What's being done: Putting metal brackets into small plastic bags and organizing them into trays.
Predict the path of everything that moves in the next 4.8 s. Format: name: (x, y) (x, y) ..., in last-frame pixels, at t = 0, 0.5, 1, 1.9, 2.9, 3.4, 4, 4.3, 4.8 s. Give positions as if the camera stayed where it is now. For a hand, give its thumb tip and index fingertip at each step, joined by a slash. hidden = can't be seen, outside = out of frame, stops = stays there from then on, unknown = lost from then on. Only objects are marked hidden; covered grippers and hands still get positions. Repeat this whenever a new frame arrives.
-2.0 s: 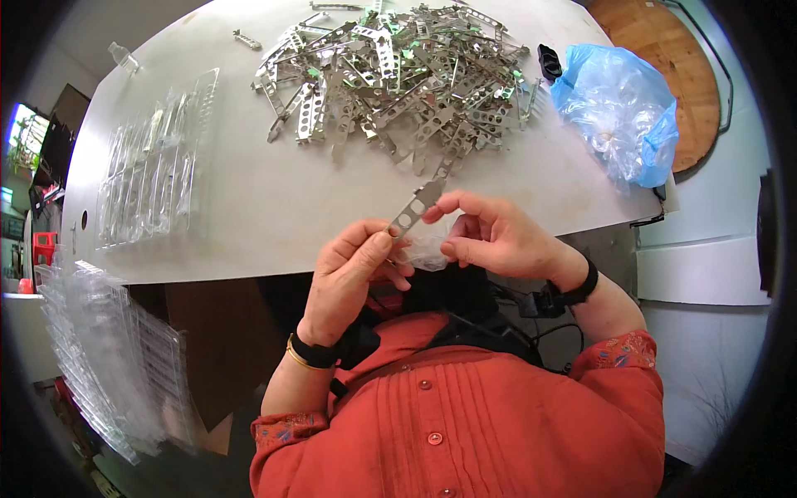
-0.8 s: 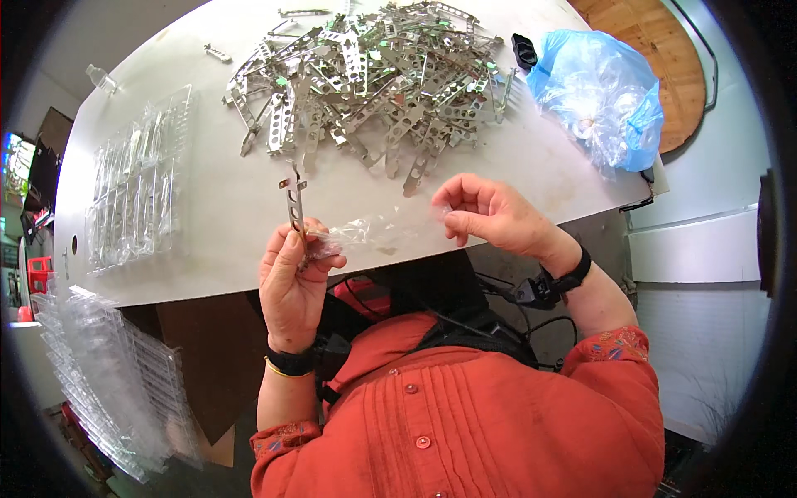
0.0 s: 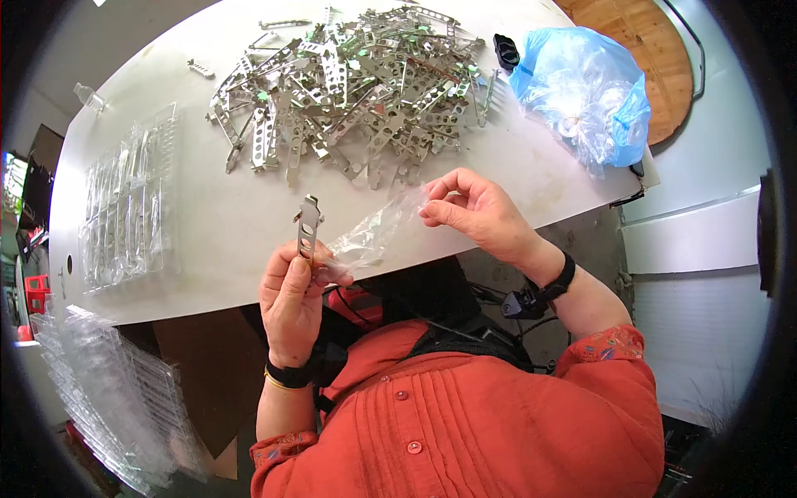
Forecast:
perforated metal bracket: (308, 234) (324, 244) (305, 235) (323, 260) (348, 242) (353, 247) (351, 255) (344, 254) (325, 247)
small clear plastic bag: (376, 232) (377, 240) (380, 234) (392, 257) (395, 232) (390, 231) (390, 229) (389, 230) (397, 225)
left hand: (297, 262)/(314, 254) (311, 268)/(327, 259) (298, 264)/(312, 251) (308, 275)/(325, 272) (325, 269)/(343, 265) (329, 269)/(347, 263) (330, 275)/(346, 272) (323, 274)/(340, 271) (309, 272)/(325, 263)
right hand: (434, 205)/(434, 198) (429, 209)/(434, 211) (445, 219)/(450, 221) (442, 223)/(433, 217) (447, 205)/(447, 197) (446, 202)/(447, 194) (460, 192)/(456, 199) (466, 184)/(460, 193) (459, 204)/(460, 207)

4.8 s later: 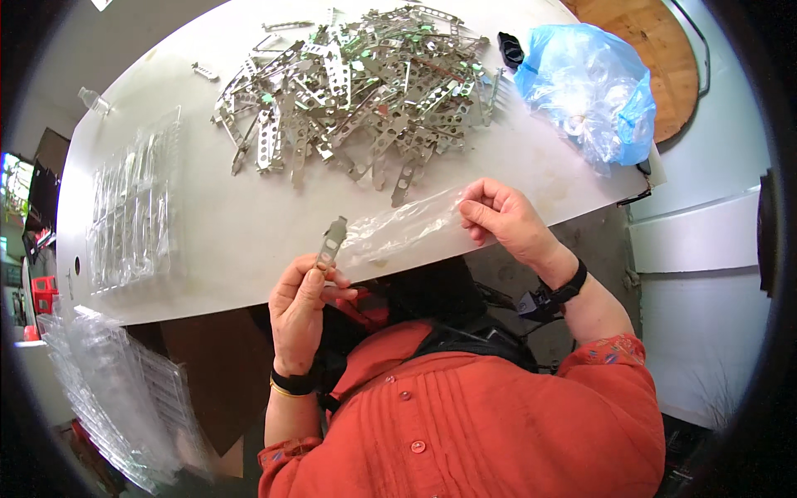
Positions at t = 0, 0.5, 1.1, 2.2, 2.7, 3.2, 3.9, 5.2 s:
perforated metal bracket: (330, 248) (346, 241) (348, 261) (380, 254) (397, 257) (397, 254) (399, 243) (393, 238)
small clear plastic bag: (402, 225) (416, 218) (432, 205) (437, 194) (448, 200) (433, 214) (423, 193) (407, 212)
left hand: (314, 273)/(331, 263) (326, 269)/(342, 266) (329, 281)/(339, 291) (366, 268)/(372, 278) (380, 272)/(385, 279) (386, 270)/(388, 276) (385, 267)/(388, 271) (363, 258)/(380, 261)
right hand: (464, 204)/(465, 208) (474, 192)/(475, 194) (485, 185)/(486, 165) (420, 241)/(407, 236) (424, 242)/(417, 236) (419, 265)/(411, 260) (404, 265)/(396, 249) (384, 301)/(381, 292)

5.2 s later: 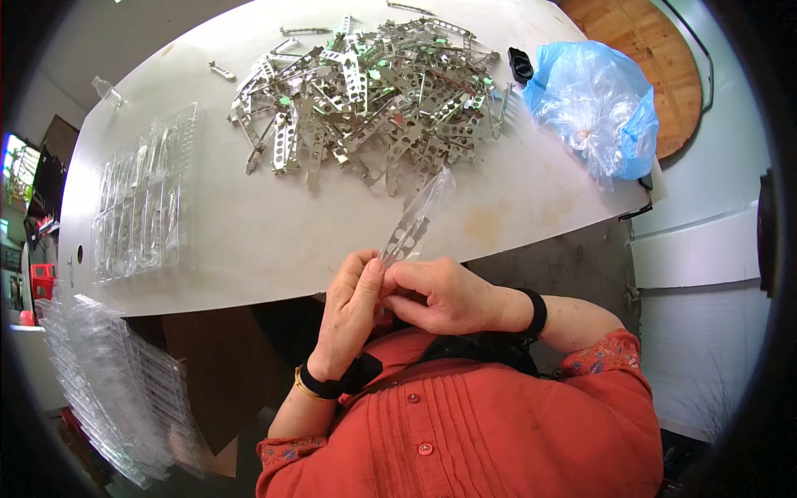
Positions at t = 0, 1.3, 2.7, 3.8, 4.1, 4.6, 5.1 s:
perforated metal bracket: (402, 243) (396, 248) (409, 249) (417, 257) (420, 259) (402, 282) (393, 263)
small clear plastic bag: (417, 218) (412, 226) (412, 245) (421, 258) (421, 260) (402, 284) (394, 268)
left hand: (373, 260)/(389, 265) (381, 266)/(390, 282) (352, 267)/(386, 259) (373, 286)/(382, 271) (365, 287)/(381, 279) (344, 307)/(356, 293) (331, 287)/(337, 283)
right hand: (392, 303)/(389, 294) (405, 299)/(404, 290) (447, 217)/(441, 222) (452, 229)/(451, 235) (450, 235)/(444, 235) (434, 254)/(425, 256) (446, 236)/(439, 242)

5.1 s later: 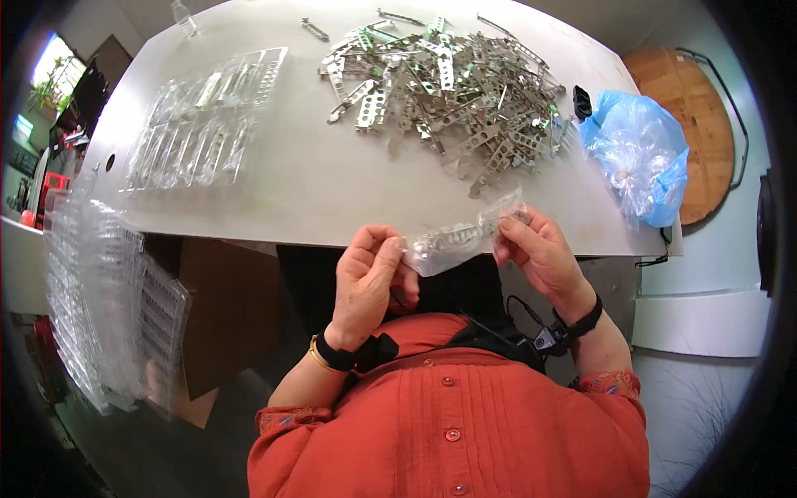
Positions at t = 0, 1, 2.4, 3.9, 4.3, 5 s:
small clear plastic bag: (458, 238) (457, 224) (442, 225) (448, 220) (446, 232) (445, 229)
left hand: (397, 241)/(401, 240) (403, 238)/(414, 230) (389, 237)/(402, 237) (390, 241)/(397, 235) (394, 240)/(402, 236) (371, 235)/(367, 233)
right hand: (508, 221)/(499, 226) (495, 215)/(485, 216) (493, 214)/(481, 221) (506, 211)/(487, 209) (490, 230)/(486, 231) (500, 220)/(499, 225)

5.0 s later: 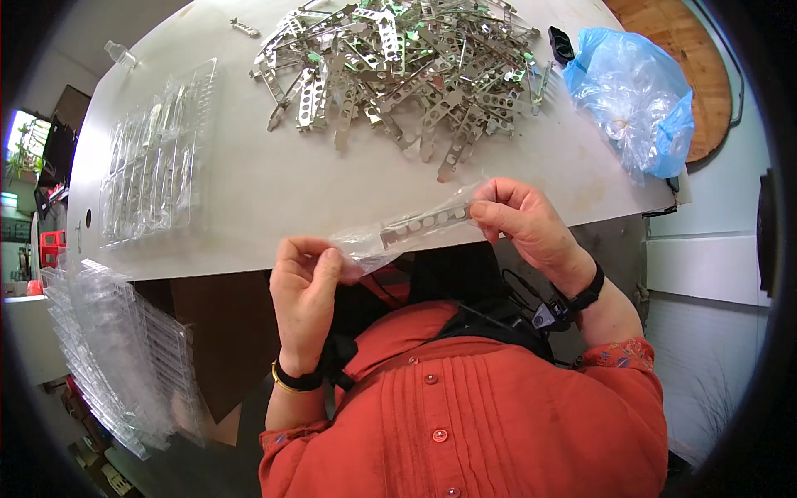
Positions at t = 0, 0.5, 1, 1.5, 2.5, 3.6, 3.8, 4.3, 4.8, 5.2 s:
perforated metal bracket: (430, 222) (432, 242) (411, 237) (428, 242) (422, 217) (438, 211) (437, 214) (438, 218) (449, 217) (449, 211)
small clear plastic bag: (411, 229) (432, 239) (412, 232) (426, 235) (422, 212) (440, 207) (438, 209) (433, 222) (443, 216) (445, 210)
left hand: (330, 250)/(327, 248) (422, 265)/(415, 252) (400, 255)/(405, 259) (401, 262)/(416, 261) (410, 263)/(408, 239) (429, 265)/(427, 223) (430, 267)/(439, 229) (405, 264)/(425, 251) (413, 260)/(429, 249) (407, 253)/(413, 234)
right hand: (476, 208)/(477, 212) (459, 219)/(458, 222) (449, 222)/(445, 228) (460, 225)/(449, 217) (460, 210)/(450, 212) (433, 232)/(423, 243) (437, 227)/(427, 239) (431, 239)/(421, 242) (442, 230)/(433, 234) (454, 209)/(446, 217)

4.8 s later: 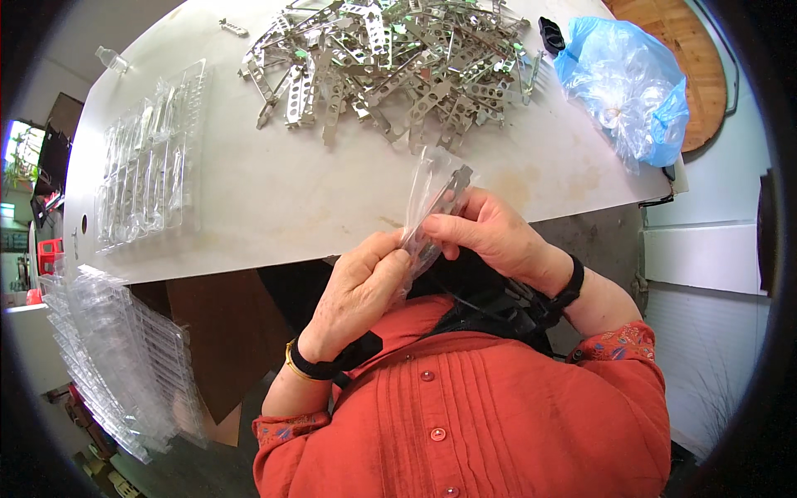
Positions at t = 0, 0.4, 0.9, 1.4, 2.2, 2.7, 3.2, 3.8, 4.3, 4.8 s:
perforated metal bracket: (438, 209) (439, 203) (423, 214) (408, 218) (416, 217) (415, 209) (418, 247) (436, 245) (345, 173) (169, 111)
small clear plastic bag: (432, 209) (434, 202) (419, 208) (404, 216) (405, 219) (409, 211) (416, 249) (436, 245) (345, 173) (168, 110)
left hand: (404, 255)/(420, 242) (397, 247)/(403, 228) (365, 236)/(381, 230) (340, 238)/(358, 222) (334, 225)/(352, 202) (351, 233)/(361, 209) (367, 236)/(365, 223) (413, 279)/(408, 263) (332, 218)/(332, 212) (170, 124)/(174, 133)
right hand: (432, 223)/(423, 227) (443, 201)/(436, 210) (443, 211)/(434, 211) (464, 201)/(446, 201) (462, 209)/(456, 215) (466, 205)/(463, 212) (464, 229)/(463, 229) (460, 228)/(458, 228) (477, 211)/(467, 205) (504, 204)/(498, 206)

